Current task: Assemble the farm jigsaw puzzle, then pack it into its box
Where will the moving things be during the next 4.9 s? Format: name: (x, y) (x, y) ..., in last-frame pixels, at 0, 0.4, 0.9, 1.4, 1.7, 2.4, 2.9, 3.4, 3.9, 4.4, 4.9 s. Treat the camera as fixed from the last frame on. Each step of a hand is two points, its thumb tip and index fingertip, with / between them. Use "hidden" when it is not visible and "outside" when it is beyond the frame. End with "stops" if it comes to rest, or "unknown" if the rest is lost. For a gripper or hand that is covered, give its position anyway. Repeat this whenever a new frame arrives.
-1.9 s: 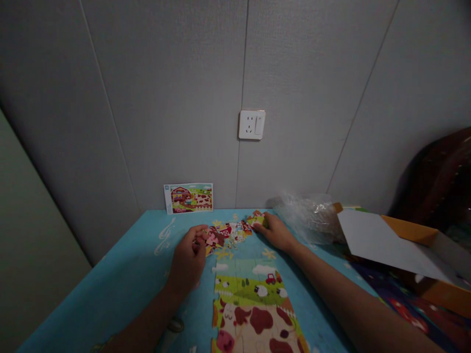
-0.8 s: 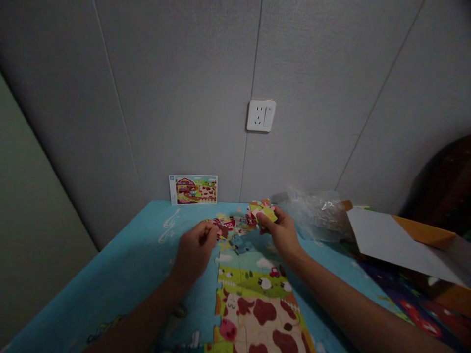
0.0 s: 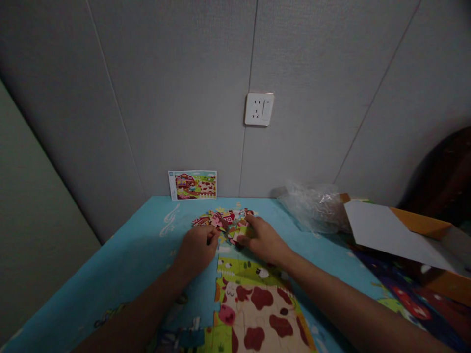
small stack of colourful puzzle pieces: (240, 228) (242, 225) (225, 222) (261, 210) (260, 218) hidden hidden hidden hidden hidden hidden
red barn puzzle piece with white stripe and yellow edge: hidden hidden hidden hidden hidden (210, 226) (216, 230) (227, 233) stops
left hand: (216, 235)/(219, 240) (218, 230)/(219, 239) (215, 217)/(212, 236) (211, 223)/(212, 219) (212, 234)/(208, 221) (202, 223)/(206, 219) (217, 238)/(211, 222) (208, 235)/(209, 214) (203, 234)/(203, 215) (192, 226)/(202, 207) (206, 225)/(205, 213)
right hand: (241, 238)/(241, 227) (240, 232)/(241, 225) (241, 244)/(233, 243) (257, 212)/(262, 203) (262, 216)/(266, 209) (254, 218)/(250, 215) stops

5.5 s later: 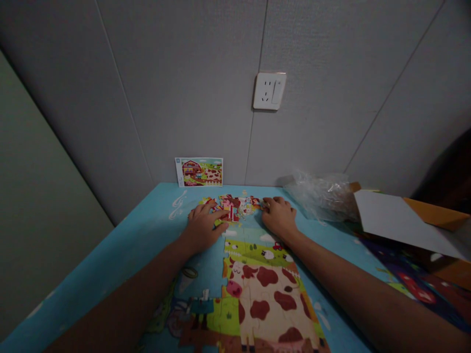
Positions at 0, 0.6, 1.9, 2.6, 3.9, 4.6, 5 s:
farmer face puzzle piece: hidden hidden (231, 213) (232, 208) (202, 279) stops
left hand: (225, 223)/(228, 212) (219, 219)/(220, 208) (231, 214)/(230, 215) (230, 214)/(225, 220) (224, 208)/(224, 220) stops
right hand: (267, 209)/(264, 200) (251, 209)/(252, 203) (235, 220)/(237, 204) (241, 212)/(246, 226) (211, 272)/(220, 270) (214, 264)/(224, 267) (224, 278)/(225, 284)

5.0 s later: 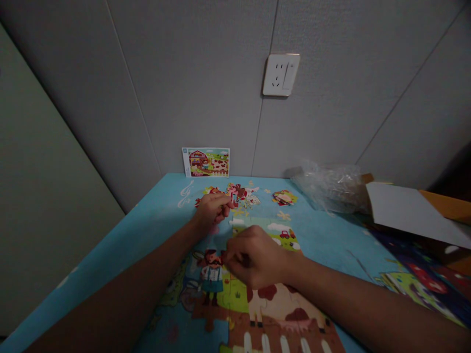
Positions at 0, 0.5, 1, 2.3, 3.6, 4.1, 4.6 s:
red barn puzzle piece with white stripe and yellow edge: (234, 199) (234, 199) (234, 199) (234, 203) (246, 203) (244, 200) (246, 196)
left hand: (232, 197)/(232, 208) (232, 197)/(232, 207) (228, 195)/(228, 204) (219, 208)/(224, 199) (242, 209)/(243, 201) (237, 202)/(236, 204) (227, 194)/(232, 197)
right hand: (232, 262)/(233, 267) (225, 271)/(212, 272) (229, 268)/(215, 275) (250, 213)/(242, 213) (244, 206)/(253, 214) (247, 203)/(246, 212) (251, 199)/(256, 210)

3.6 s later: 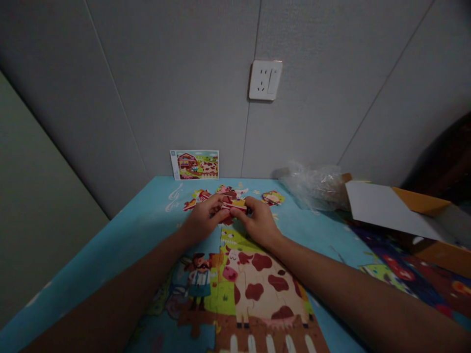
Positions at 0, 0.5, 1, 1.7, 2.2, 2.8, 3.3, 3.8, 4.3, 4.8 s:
red barn puzzle piece with white stripe and yellow edge: (234, 205) (232, 202) (234, 198) (233, 202) (234, 202) (233, 207) (224, 208) (221, 204) (228, 207) (219, 216)
left hand: (230, 211)/(232, 203) (225, 204)/(225, 206) (215, 196)/(221, 199) (218, 203)/(221, 205) (219, 221)/(219, 231) (204, 200)/(209, 197) (224, 208)/(225, 201) (221, 196)/(218, 206) (226, 208)/(223, 221) (220, 205)/(217, 213)
right hand: (232, 207)/(242, 215) (236, 205)/(235, 214) (239, 201)/(244, 211) (237, 205)/(244, 215) (239, 203)/(246, 213) (239, 206)/(236, 207) (241, 203)/(232, 201) (225, 220)/(231, 224) (238, 203)/(238, 212) (233, 207)/(238, 222)

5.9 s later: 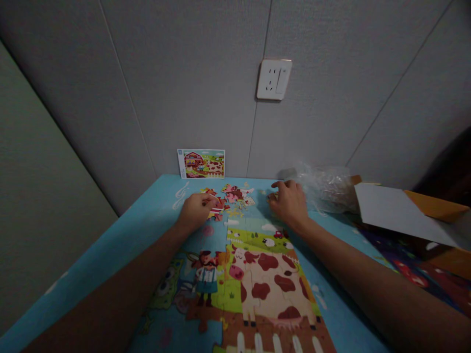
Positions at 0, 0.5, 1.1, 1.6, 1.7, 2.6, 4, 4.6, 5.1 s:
green and pink puzzle piece: hidden (270, 196) (241, 206) (232, 204) (231, 205) (218, 197) (231, 206) (258, 196) hidden
brown and green puzzle piece: hidden hidden hidden hidden hidden hidden hidden (233, 202) (239, 210)
left hand: (216, 201)/(218, 205) (218, 198)/(219, 191) (239, 213)/(241, 202) (238, 207)/(232, 202) (236, 207)/(230, 200) (224, 199)/(219, 195) (235, 202)/(228, 198) (231, 200)/(223, 197) (236, 205)/(228, 201)
right hand: (272, 195)/(272, 188) (265, 197)/(272, 190) (238, 216)/(236, 192) (270, 196)/(281, 184) (270, 196)/(277, 188) (250, 196)/(252, 203) (250, 196)/(248, 199) (261, 193)/(262, 202) (241, 207)/(242, 212)

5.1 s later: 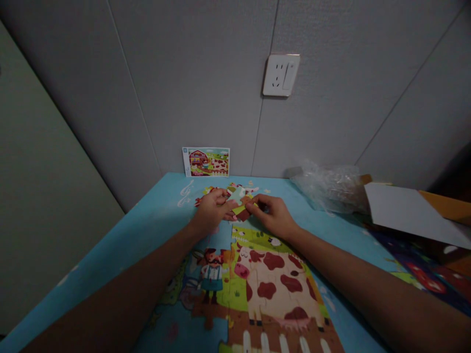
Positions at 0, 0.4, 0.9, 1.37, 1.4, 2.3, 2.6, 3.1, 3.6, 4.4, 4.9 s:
brown and green puzzle piece: (244, 209) (248, 201) (248, 200) (248, 199) (248, 199) (203, 323) (206, 335) (207, 344) (213, 243) (194, 313) (192, 331)
left hand: (241, 203)/(233, 199) (234, 198)/(228, 197) (223, 192)/(223, 192) (224, 191)/(222, 193) (223, 191)/(222, 193) (222, 193)/(221, 194) (222, 192)/(222, 194) (224, 195)/(224, 197) stops
right hand: (247, 205)/(247, 210) (253, 197)/(256, 207) (254, 194)/(254, 203) (255, 194)/(253, 200) (255, 194)/(253, 200) (200, 303)/(188, 302) (196, 312)/(187, 307) (194, 323)/(183, 311) (217, 250)/(217, 218) (196, 295)/(206, 294) (195, 317)/(200, 316)

